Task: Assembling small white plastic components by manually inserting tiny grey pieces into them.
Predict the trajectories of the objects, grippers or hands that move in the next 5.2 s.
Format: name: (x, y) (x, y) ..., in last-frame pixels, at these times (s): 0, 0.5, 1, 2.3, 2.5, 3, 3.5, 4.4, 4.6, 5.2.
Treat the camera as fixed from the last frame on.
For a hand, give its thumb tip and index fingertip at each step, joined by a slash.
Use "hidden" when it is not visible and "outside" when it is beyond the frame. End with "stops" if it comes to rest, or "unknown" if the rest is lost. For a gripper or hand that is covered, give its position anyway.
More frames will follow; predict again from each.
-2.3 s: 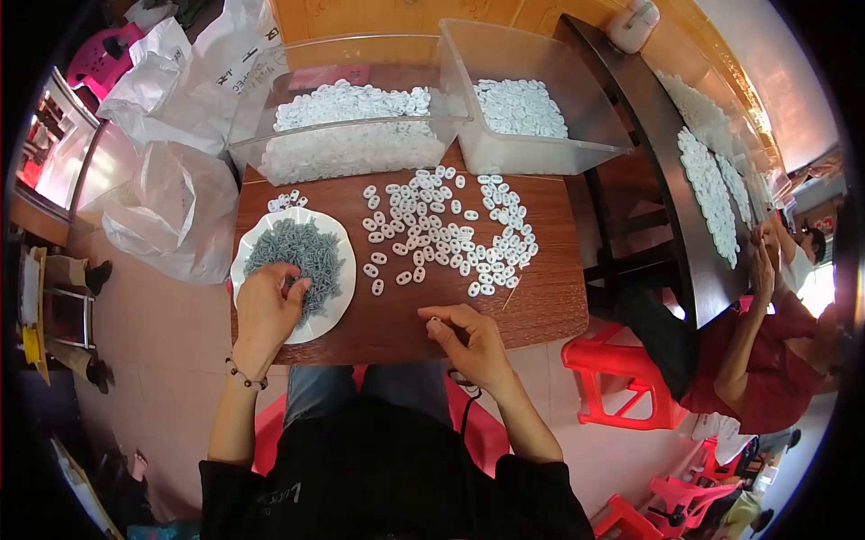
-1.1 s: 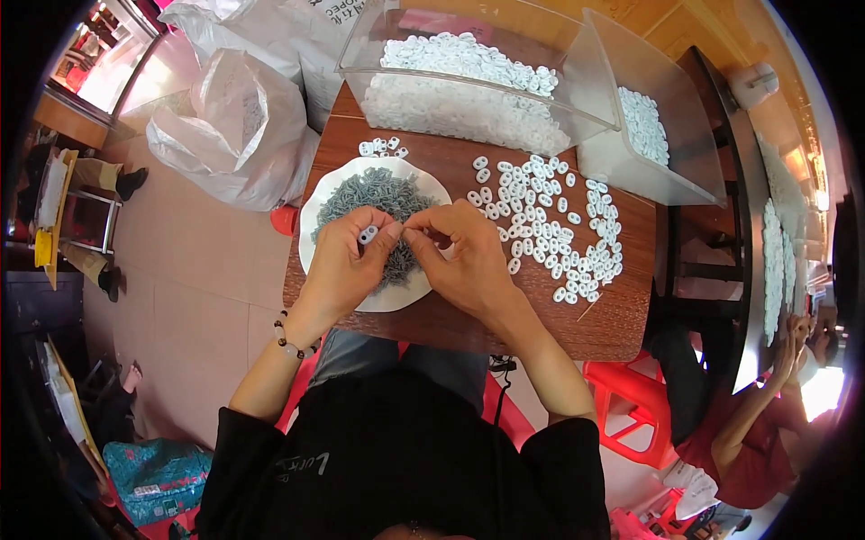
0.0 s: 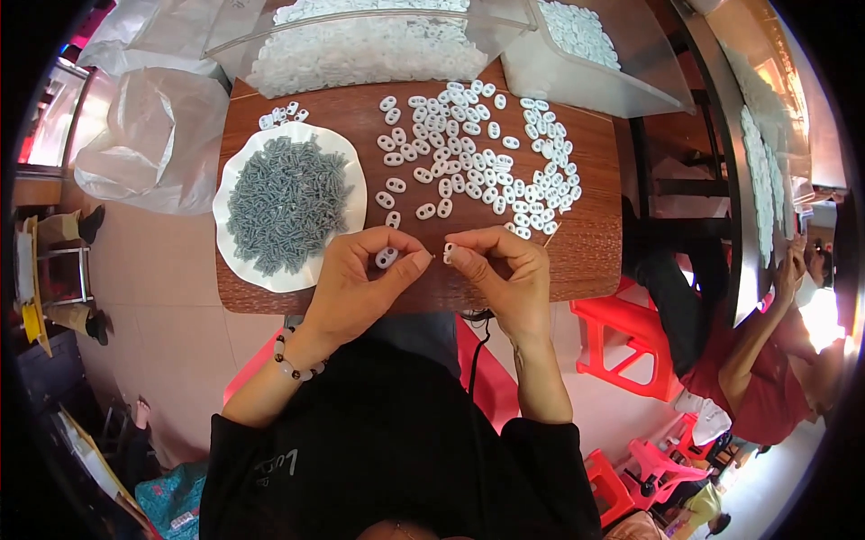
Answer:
white oval two-hole plastic shell: (387, 256) (396, 263) (392, 261) (382, 267) (382, 267) (404, 262) (426, 256) (429, 265) stops
small white plastic insert: (449, 252) (449, 261) (445, 261) (427, 263) (429, 257) (436, 254) (467, 261) (454, 275) stops
tiny grey spring: (432, 256) (442, 263) (438, 262) hidden hidden (424, 255) (457, 261) (445, 274) stops
left hand: (423, 261)/(420, 263) (435, 267)/(427, 269) (430, 264)/(423, 269) (421, 265)/(415, 270) (420, 259)/(417, 267) (400, 240)/(424, 251) (417, 256)/(435, 246) (414, 263)/(427, 257) (413, 262)/(426, 256) unknown
right hand: (452, 256)/(452, 242) (457, 264)/(457, 249) (454, 261)/(453, 248) (438, 265)/(438, 252) (441, 258)/(440, 247) (447, 256)/(446, 242) (477, 260)/(475, 254) (462, 272)/(464, 273) stops

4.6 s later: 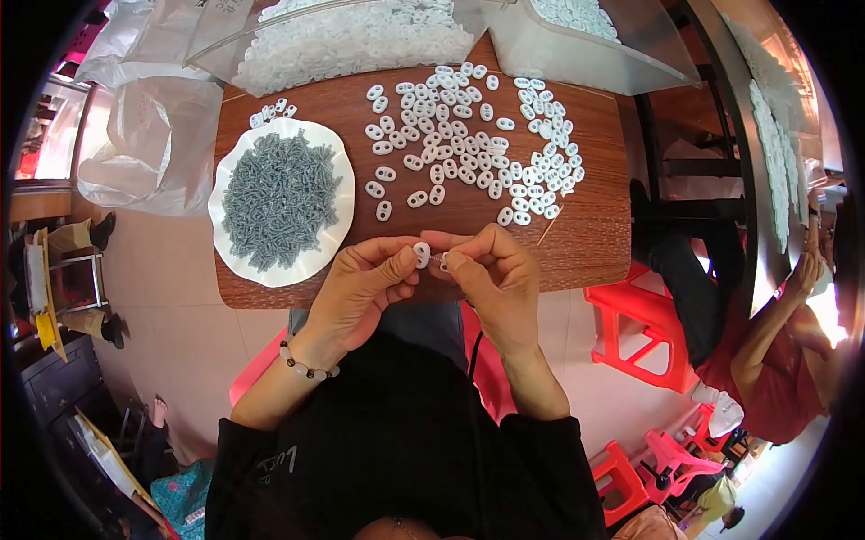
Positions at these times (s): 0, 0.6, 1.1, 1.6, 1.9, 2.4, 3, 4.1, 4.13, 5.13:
white oval two-hole plastic shell: (420, 254) (419, 253) (418, 253) (420, 253) (418, 256) (421, 259) (420, 258) (429, 264) (429, 264) (438, 257)
small white plastic insert: (445, 262) (443, 262) (441, 263) (440, 262) (435, 263) (438, 264) (436, 266) (447, 268) (447, 268) (482, 268)
tiny grey spring: (435, 259) (434, 260) (431, 260) (432, 259) hidden hidden hidden (441, 269) (441, 269) (470, 267)
right hand: (454, 257)/(456, 258) (450, 255)/(453, 256) (448, 256)/(451, 258) (448, 256)/(448, 258) (443, 260)/(444, 263) (452, 257)/(447, 266) (451, 262)/(447, 267) (451, 268)/(457, 265) (451, 268)/(458, 265) (481, 266)/(492, 264)

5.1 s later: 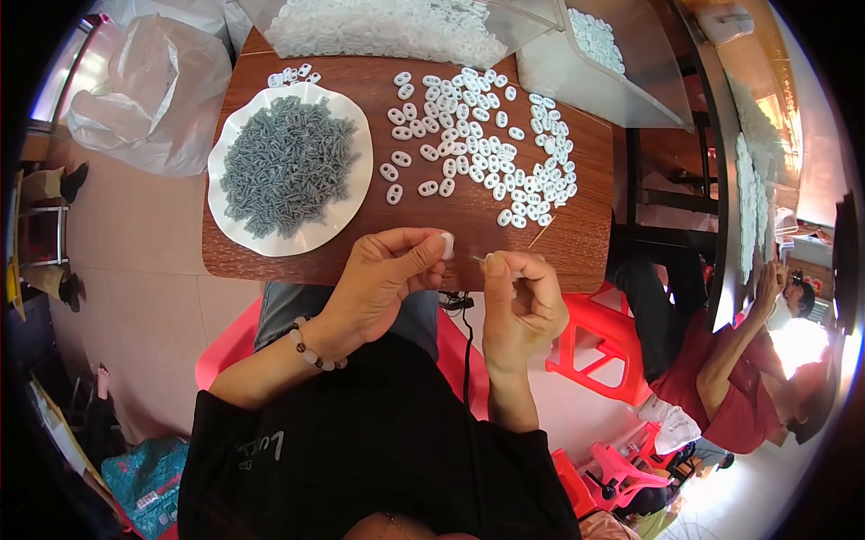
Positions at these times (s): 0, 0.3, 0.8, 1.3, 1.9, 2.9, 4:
white oval two-hole plastic shell: (446, 246) (458, 256) (457, 256) (456, 258) (468, 281) (475, 298) (469, 290)
small white plastic insert: (488, 261) (476, 265) (471, 266) (466, 268) (470, 291) (473, 306) hidden
left hand: (434, 242)/(449, 240) (443, 249)/(462, 253) (446, 256)/(457, 250) (445, 258)/(456, 255) (455, 277)/(462, 282) (463, 298)/(465, 304) (461, 293)/(464, 300)
right hand: (487, 258)/(498, 258) (480, 263)/(490, 261) (473, 260)/(483, 261) (479, 262)/(476, 261) (474, 298)/(458, 242) (479, 319)/(449, 276) (462, 306)/(445, 276)

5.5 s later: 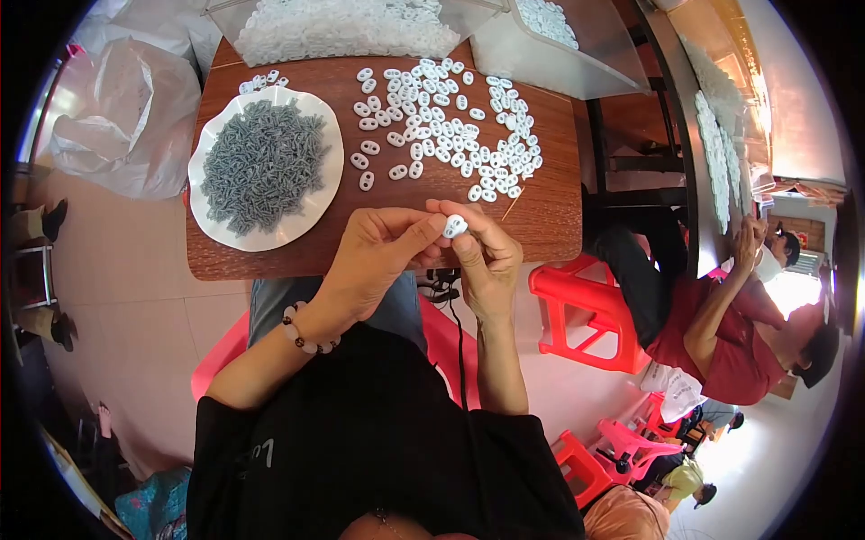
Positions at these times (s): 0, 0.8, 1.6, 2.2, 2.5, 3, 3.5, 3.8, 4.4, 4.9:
white oval two-hole plastic shell: (456, 225) (453, 238) (441, 255) (415, 254) (426, 254) (426, 252) (430, 257) (431, 258) stops
small white plastic insert: (451, 231) (450, 245) (440, 260) (415, 258) (426, 258) (426, 256) (428, 261) (430, 263) hidden hidden
wooden toothpick: (512, 205) (512, 205) (512, 205) (503, 207) (497, 221) (483, 249) (434, 310) (437, 310) (442, 268) hidden
left hand: (435, 222)/(447, 230) (434, 226)/(449, 243) (420, 252)/(441, 257) (400, 253)/(418, 249) (411, 255)/(429, 244) (409, 253)/(427, 244) (415, 261)/(429, 246) (416, 263)/(430, 250) (424, 269)/(435, 262) (421, 267)/(430, 256)
right hand: (457, 239)/(445, 205) (454, 243)/(444, 214) (454, 247)/(435, 236) (510, 189)/(526, 195) (514, 200)/(525, 208) (484, 237)/(487, 238) (430, 275)/(430, 283) (432, 275)/(430, 284) (449, 267)/(442, 276) (435, 280)/(433, 291)

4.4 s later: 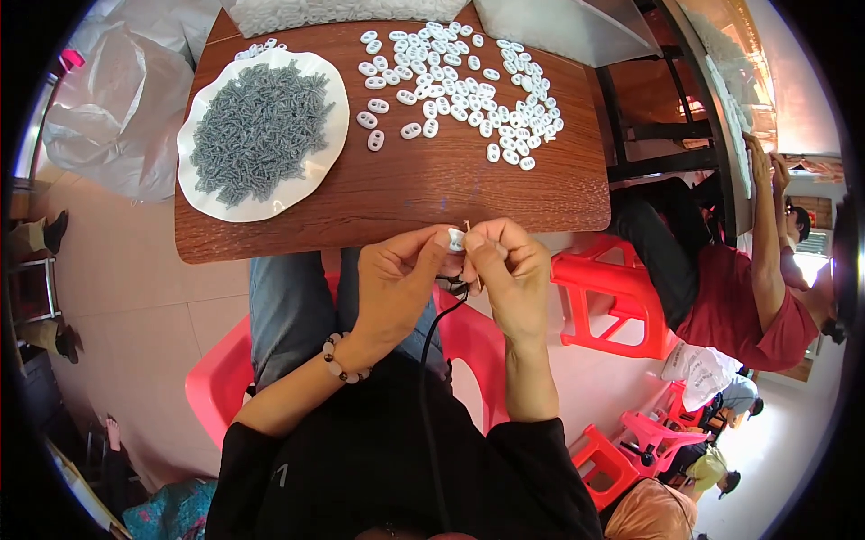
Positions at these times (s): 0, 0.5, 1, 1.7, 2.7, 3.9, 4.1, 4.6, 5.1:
wooden toothpick: (468, 235) hidden hidden hidden (463, 238) hidden hidden (486, 225) (504, 242)
left hand: (447, 238)/(459, 230) (443, 235)/(452, 225) (443, 238)/(448, 225) (440, 229)/(446, 218) (434, 225)/(444, 218) (443, 234)/(448, 224) (441, 233)/(445, 225) (438, 239)/(446, 225) (447, 253)/(449, 233)
right hand: (477, 233)/(468, 245) (461, 251)/(458, 263) (463, 247)/(457, 259) (454, 239)/(451, 248) (468, 245)/(460, 245) (450, 247)/(448, 252) (452, 245)/(449, 250) (492, 227)/(482, 225) (510, 234)/(509, 238)

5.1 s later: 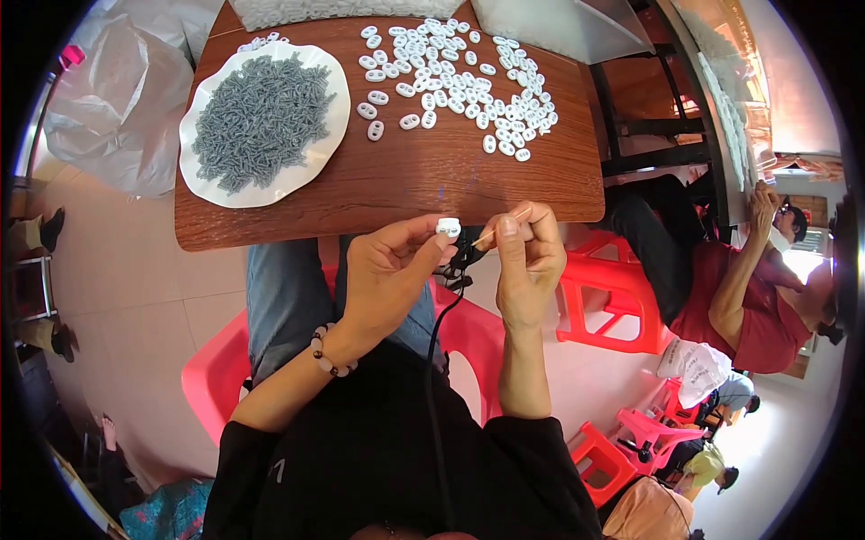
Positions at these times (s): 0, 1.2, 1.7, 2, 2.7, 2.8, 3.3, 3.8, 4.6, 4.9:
white oval two-hole plastic shell: (447, 227) (444, 242) (427, 243) (432, 237) (415, 241) (422, 247) (429, 249) (430, 251) (418, 262) (421, 261)
wooden toothpick: (501, 227) (489, 234) (482, 241) (477, 245) (467, 255) (456, 230) (438, 241) (442, 243) (457, 262) (463, 247)
left hand: (445, 240)/(446, 221) (435, 256)/(437, 239) (424, 256)/(426, 242) (427, 244)/(430, 232) (405, 239)/(414, 231) (409, 241)/(418, 233) (420, 244)/(430, 244) (413, 247)/(434, 247) (399, 244)/(423, 247) (406, 231)/(425, 272)
right hand: (507, 221)/(506, 224) (472, 236)/(481, 236) (438, 240)/(449, 237) (439, 230)/(447, 234) (444, 247)/(442, 251) (448, 239)/(444, 241) (440, 246)/(443, 260) (442, 248)/(451, 263) (471, 249)/(467, 255) (441, 247)/(443, 245)

